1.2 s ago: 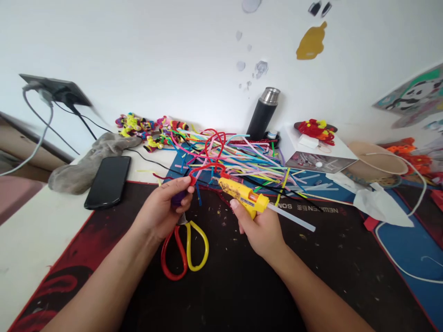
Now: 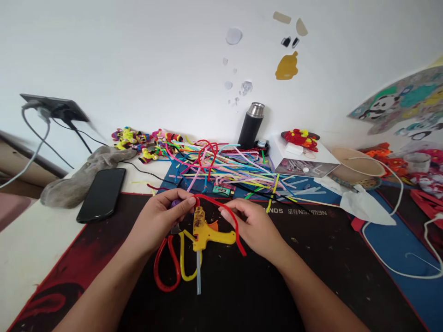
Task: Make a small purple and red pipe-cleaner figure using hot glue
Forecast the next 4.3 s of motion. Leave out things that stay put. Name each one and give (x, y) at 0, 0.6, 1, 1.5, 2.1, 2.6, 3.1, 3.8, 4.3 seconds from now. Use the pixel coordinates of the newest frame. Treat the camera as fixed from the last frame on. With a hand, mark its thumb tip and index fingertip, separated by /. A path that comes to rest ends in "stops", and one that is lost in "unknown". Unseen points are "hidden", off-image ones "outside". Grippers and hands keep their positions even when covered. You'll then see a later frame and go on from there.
red pipe cleaner with coiled end: (221, 205) (214, 210) (214, 211) stops
purple pipe-cleaner coil figure: (176, 203) (186, 211) (187, 209) (187, 208) (188, 207) (188, 207) (189, 207) (190, 222) (192, 223)
left hand: (197, 197)/(193, 205) (210, 209)/(205, 216) (211, 208)/(204, 215) (212, 206)/(205, 211) (215, 205)/(206, 210) (213, 205)/(205, 209) stops
right hand: (221, 213)/(218, 215) (218, 213)/(219, 221) (217, 213)/(218, 224) (216, 214)/(217, 223) (216, 215)/(216, 225) (214, 216)/(215, 225) (212, 217)/(213, 227) (210, 218)/(212, 227) (208, 219)/(210, 232)

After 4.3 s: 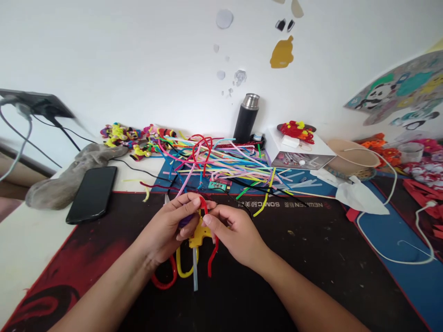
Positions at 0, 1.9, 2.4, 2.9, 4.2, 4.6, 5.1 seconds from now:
red pipe cleaner with coiled end: (205, 207) (214, 204) (217, 204) (216, 206) (214, 233) (212, 234) (209, 229)
purple pipe-cleaner coil figure: (186, 220) (174, 207) (179, 204) (180, 203) (184, 207) stops
left hand: (205, 198)/(201, 207) (192, 192)/(184, 197) (200, 193)/(185, 199) (203, 195)/(189, 201) (209, 200)/(200, 208) stops

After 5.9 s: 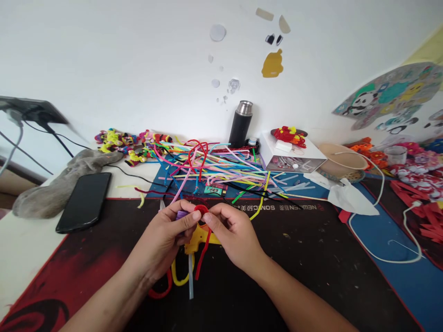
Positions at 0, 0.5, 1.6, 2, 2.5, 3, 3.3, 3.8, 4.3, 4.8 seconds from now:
red pipe cleaner with coiled end: (208, 235) (209, 236) (214, 241) stops
purple pipe-cleaner coil figure: (181, 215) (186, 218) (180, 219) (181, 218) (177, 218) (177, 219) (173, 225) (179, 218) stops
left hand: (205, 210)/(194, 215) (209, 215)/(197, 220) (203, 212)/(199, 213) (205, 211)/(199, 221) (201, 209)/(195, 218) (203, 213)/(192, 221) (192, 201)/(181, 219) (204, 213)/(201, 209) (201, 211)/(196, 216) (200, 208)/(194, 216)

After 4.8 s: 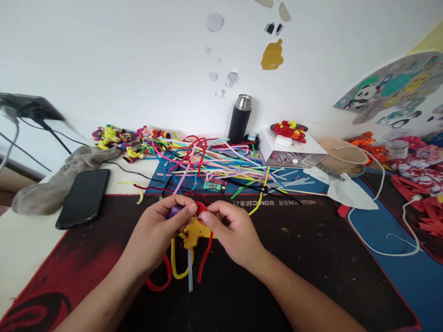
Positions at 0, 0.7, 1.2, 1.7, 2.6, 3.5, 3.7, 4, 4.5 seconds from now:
red pipe cleaner with coiled end: (211, 237) (215, 236) (216, 238) (215, 244) (220, 244) (215, 243) (215, 243) (216, 243) (224, 234)
purple pipe-cleaner coil figure: (175, 212) (184, 212) (192, 213) (191, 218) hidden hidden hidden (195, 212) (195, 205)
left hand: (199, 204)/(193, 212) (203, 208)/(200, 201) (207, 214)/(205, 188) (205, 218)/(210, 197) (208, 226)/(212, 197) (200, 212)/(210, 199) (200, 213)/(211, 199) (205, 217)/(209, 195) (203, 208)/(202, 202)
right hand: (201, 213)/(200, 221) (206, 209)/(205, 217) (205, 207)/(205, 216) (198, 214)/(203, 224) (200, 214)/(209, 226) (199, 216)/(205, 227) (198, 216)/(206, 227) (197, 217)/(205, 226) (207, 205)/(212, 217)

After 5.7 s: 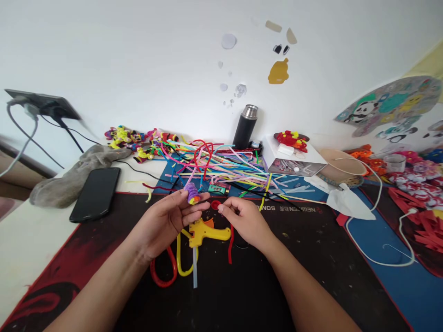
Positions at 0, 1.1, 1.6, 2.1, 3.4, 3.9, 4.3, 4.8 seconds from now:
yellow hot glue gun: (199, 231) (199, 231) (199, 231) (199, 231) (198, 231) (220, 195) (236, 188) (232, 197)
red pipe cleaner with coiled end: (232, 231) (232, 239) (232, 240) (231, 240) (220, 213) stops
purple pipe-cleaner coil figure: (192, 193) (197, 196) (197, 199) (192, 194) (183, 186) (177, 184) (189, 189) (192, 194)
left hand: (193, 192)/(191, 195) (204, 204)/(199, 194) (206, 210)/(203, 198) (202, 204)/(198, 192) (194, 194)/(188, 184) (188, 191)/(181, 181) (197, 197)/(192, 184) (197, 199)/(195, 187)
right hand: (218, 206)/(220, 216) (215, 210)/(221, 220) (214, 211)/(219, 221) (214, 211)/(219, 220) (201, 240)/(203, 226) (219, 201)/(215, 211) (234, 192)/(224, 202) (226, 201)/(222, 222)

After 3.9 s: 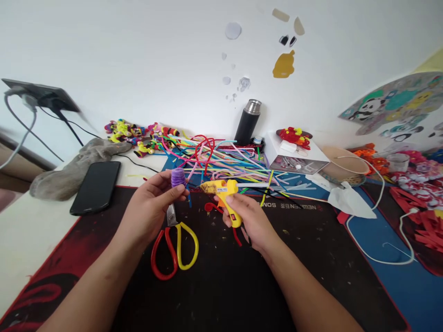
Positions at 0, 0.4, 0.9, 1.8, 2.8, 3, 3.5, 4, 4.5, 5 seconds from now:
yellow hot glue gun: (221, 190) (239, 183) (234, 193) (233, 194) (236, 193) (235, 193) (235, 193) (233, 196) stops
purple pipe-cleaner coil figure: (178, 178) (190, 184) (193, 189) (193, 189) (194, 189) (193, 189) (190, 187) stops
left hand: (189, 185)/(182, 176) (198, 192)/(193, 179) (198, 194)/(196, 182) (195, 194)/(196, 183) (195, 194)/(195, 183) (195, 194)/(195, 183) (194, 191)/(191, 181) stops
right hand: (221, 197)/(216, 206) (235, 187)/(225, 197) (228, 197)/(223, 217) (226, 199)/(232, 231) (227, 198)/(232, 230) (227, 198)/(234, 231) (227, 198)/(234, 231) (224, 201)/(234, 235) stops

